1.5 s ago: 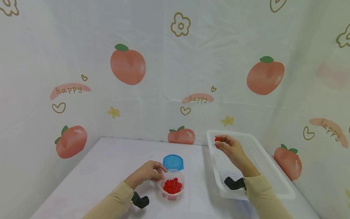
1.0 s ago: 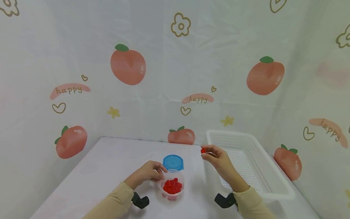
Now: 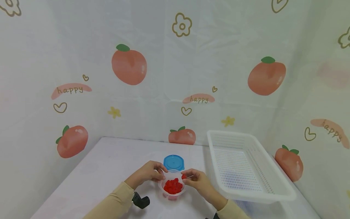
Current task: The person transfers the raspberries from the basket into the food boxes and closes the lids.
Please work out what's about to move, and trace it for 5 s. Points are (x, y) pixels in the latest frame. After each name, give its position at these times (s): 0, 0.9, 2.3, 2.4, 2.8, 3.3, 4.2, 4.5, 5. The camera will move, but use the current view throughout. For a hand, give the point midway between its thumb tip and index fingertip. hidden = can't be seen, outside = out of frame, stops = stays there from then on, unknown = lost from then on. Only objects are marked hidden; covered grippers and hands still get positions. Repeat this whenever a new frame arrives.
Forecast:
left hand: (165, 177) (165, 176) (163, 172) (163, 170) (165, 155) (163, 152) (164, 157) stops
right hand: (180, 178) (180, 180) (181, 169) (183, 163) (186, 141) (181, 149) (181, 159) (182, 159) (182, 162)

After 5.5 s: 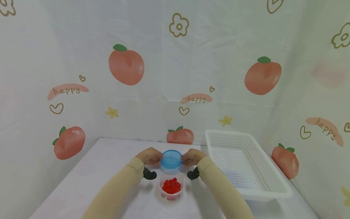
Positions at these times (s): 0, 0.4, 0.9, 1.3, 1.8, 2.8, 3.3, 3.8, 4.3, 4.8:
round blue plastic lid: (172, 159) (172, 151) (174, 147) (175, 149) (173, 156) (173, 175) (172, 179) stops
left hand: (161, 158) (161, 150) (162, 147) (162, 150) (161, 154) (161, 170) (161, 175) stops
right hand: (180, 160) (180, 153) (183, 148) (184, 150) (183, 155) (181, 173) (180, 178) stops

